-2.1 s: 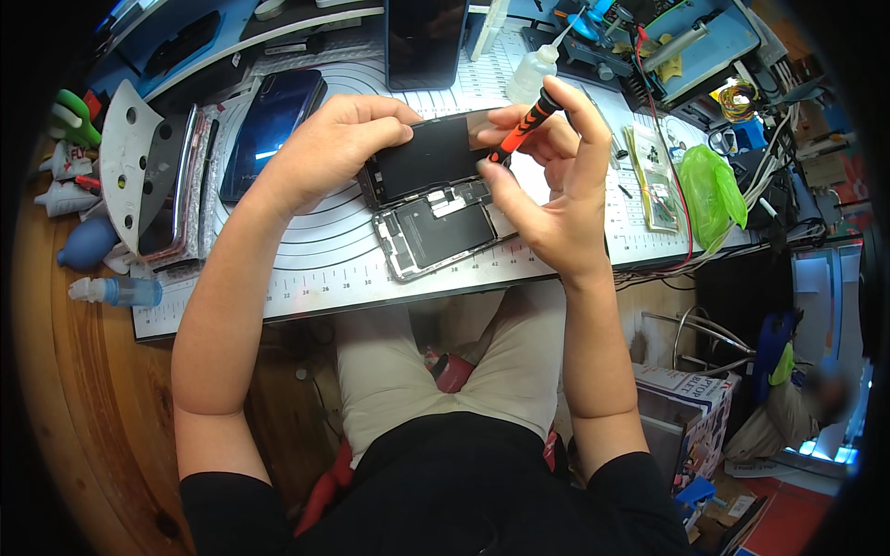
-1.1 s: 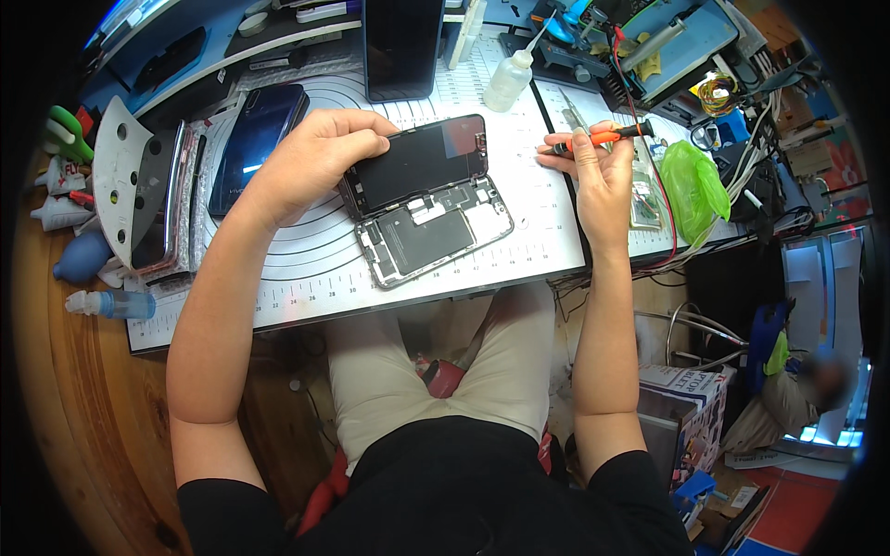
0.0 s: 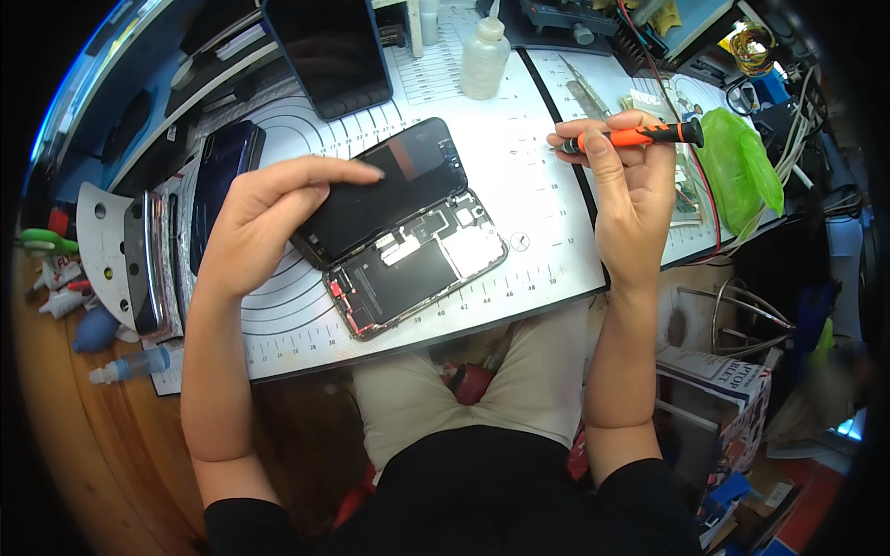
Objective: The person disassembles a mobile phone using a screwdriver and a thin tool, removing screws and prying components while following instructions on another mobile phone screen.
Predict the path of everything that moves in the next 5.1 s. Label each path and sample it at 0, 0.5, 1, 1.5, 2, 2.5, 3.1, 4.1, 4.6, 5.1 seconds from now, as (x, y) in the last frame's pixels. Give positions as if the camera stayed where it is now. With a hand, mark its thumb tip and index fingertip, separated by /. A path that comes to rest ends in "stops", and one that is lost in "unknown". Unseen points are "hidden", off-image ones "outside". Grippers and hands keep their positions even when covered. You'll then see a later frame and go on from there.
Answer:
orange and black screwdriver: (629, 138) (636, 145) (633, 103) (474, 159) (472, 150) (481, 165) (633, 199) (625, 200) (618, 185) (594, 198)
left hand: (314, 191)/(362, 167) (318, 220)/(355, 193) (332, 228)/(362, 194) (352, 212)/(346, 179) (355, 223)/(372, 177) (351, 220)/(363, 180) (347, 212)/(361, 171) stops
right hand: (592, 133)/(602, 118) (586, 142)/(605, 123) (614, 125)/(614, 104) (469, 183)/(466, 156) (464, 177)/(466, 155) (487, 184)/(482, 156) (640, 231)/(650, 212) (640, 258)/(645, 236) (639, 252)/(638, 222) (650, 243)/(652, 222)

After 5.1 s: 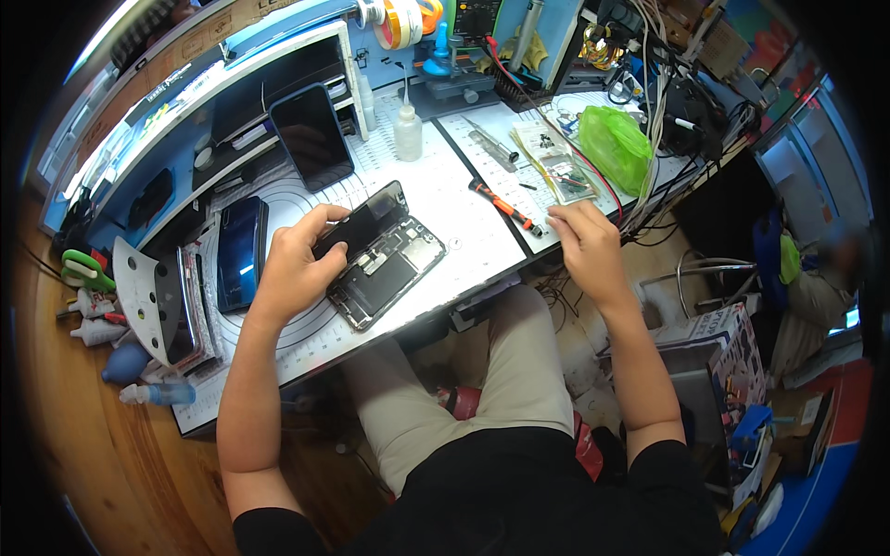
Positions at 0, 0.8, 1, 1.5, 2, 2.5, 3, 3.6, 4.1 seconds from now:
orange and black screwdriver: (503, 207) (499, 214) (504, 205) (496, 186) stops
right hand: (555, 224)/(551, 209) (515, 233)/(525, 221) (521, 220)/(532, 215) (507, 209)/(522, 203) (535, 150)/(545, 149) (556, 88)/(553, 83) (558, 88)/(551, 84) (558, 85)/(551, 83) (558, 77)/(558, 77)

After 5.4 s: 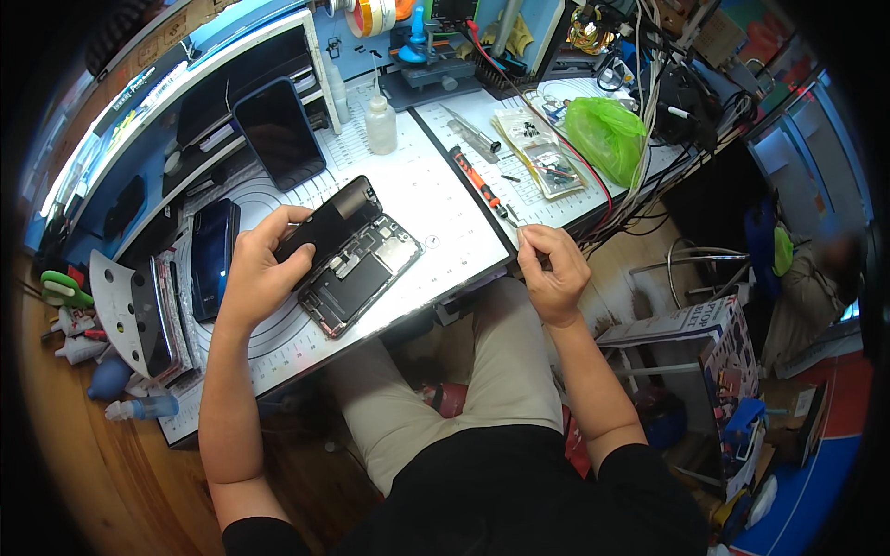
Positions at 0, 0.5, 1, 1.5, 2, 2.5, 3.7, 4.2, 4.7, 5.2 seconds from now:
right hand: (523, 239)/(528, 234) (516, 238)/(524, 231) (515, 227)/(522, 221) (503, 238)/(498, 194) (509, 239)/(494, 193) (514, 236)/(496, 193) (510, 212)/(515, 204) (509, 216)/(513, 215) (508, 214)/(510, 211) (502, 208)/(501, 193)

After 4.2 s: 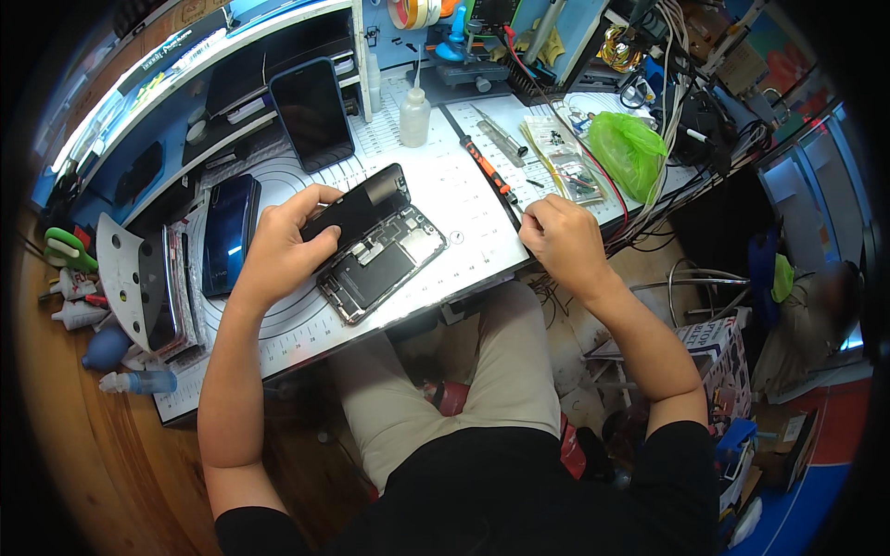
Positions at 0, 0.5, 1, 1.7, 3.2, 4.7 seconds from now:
orange and black screwdriver: (489, 171) (489, 171) (489, 171) (518, 140) (421, 180) (407, 181)
right hand: (530, 220)/(534, 219) (530, 219)/(532, 215) (525, 211)/(525, 197) (512, 149)/(548, 91) (419, 201)/(433, 132) (401, 202)/(410, 132)

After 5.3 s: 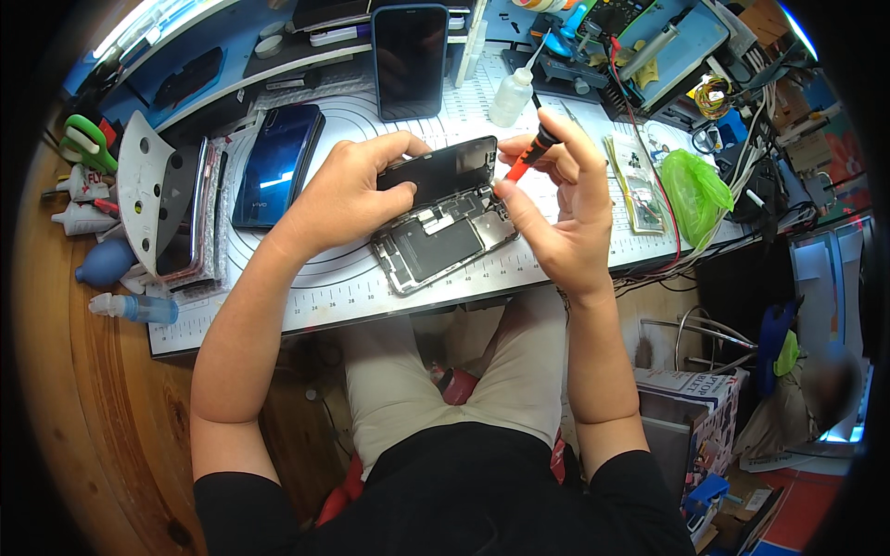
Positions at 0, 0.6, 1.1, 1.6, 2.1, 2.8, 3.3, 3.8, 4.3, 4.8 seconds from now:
orange and black screwdriver: (523, 164) (607, 170) (608, 159) (618, 161) (541, 149) (507, 141) (504, 131) (506, 133) (502, 132) (509, 141)
right hand: (506, 183)/(540, 112) (563, 176)/(614, 130) (587, 154)/(586, 153) (592, 152)/(601, 141) (509, 171)/(582, 112) (488, 161)/(519, 97) (494, 141)/(519, 85) (492, 143)/(518, 86) (488, 147)/(515, 85) (492, 154)/(522, 89)

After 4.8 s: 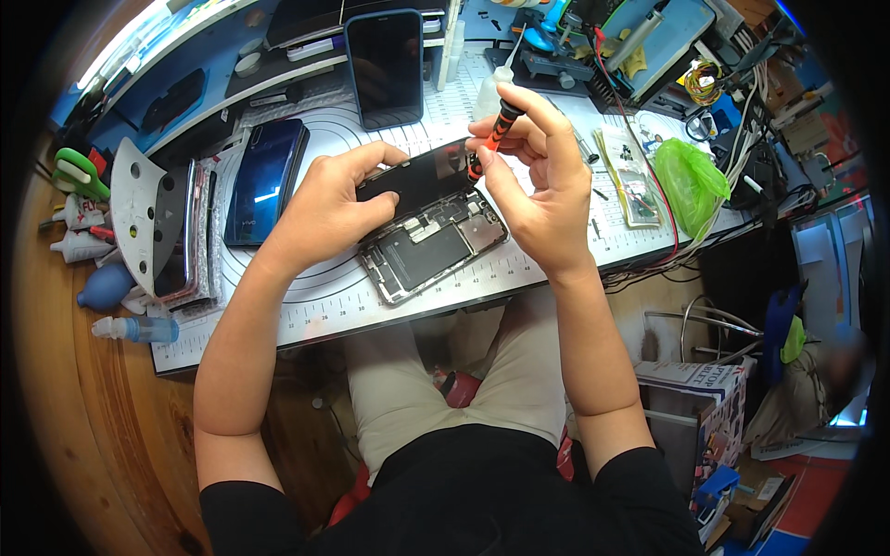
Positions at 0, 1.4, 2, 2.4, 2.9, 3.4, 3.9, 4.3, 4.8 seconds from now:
opened smartphone with black display panel: (424, 210) (425, 212) (424, 212) (427, 210) (414, 210) (404, 221) (404, 223) (414, 218) (426, 209)
orange and black screwdriver: (491, 143) (605, 148) (597, 129) (579, 124) (589, 128) stops
left hand: (390, 201)/(402, 171) (390, 200)/(404, 173) (390, 202)/(401, 171) (382, 199)/(390, 171) (377, 201)/(384, 178) (363, 218)/(367, 192) (366, 220)/(370, 191) (377, 210)/(383, 184) (385, 197)/(394, 166)
right hand: (476, 157)/(501, 88) (590, 139)/(588, 142) (596, 132)/(602, 120) (580, 123)/(582, 118) (770, 96)/(767, 94) (769, 49)/(776, 49) (763, 37)/(770, 42) unknown

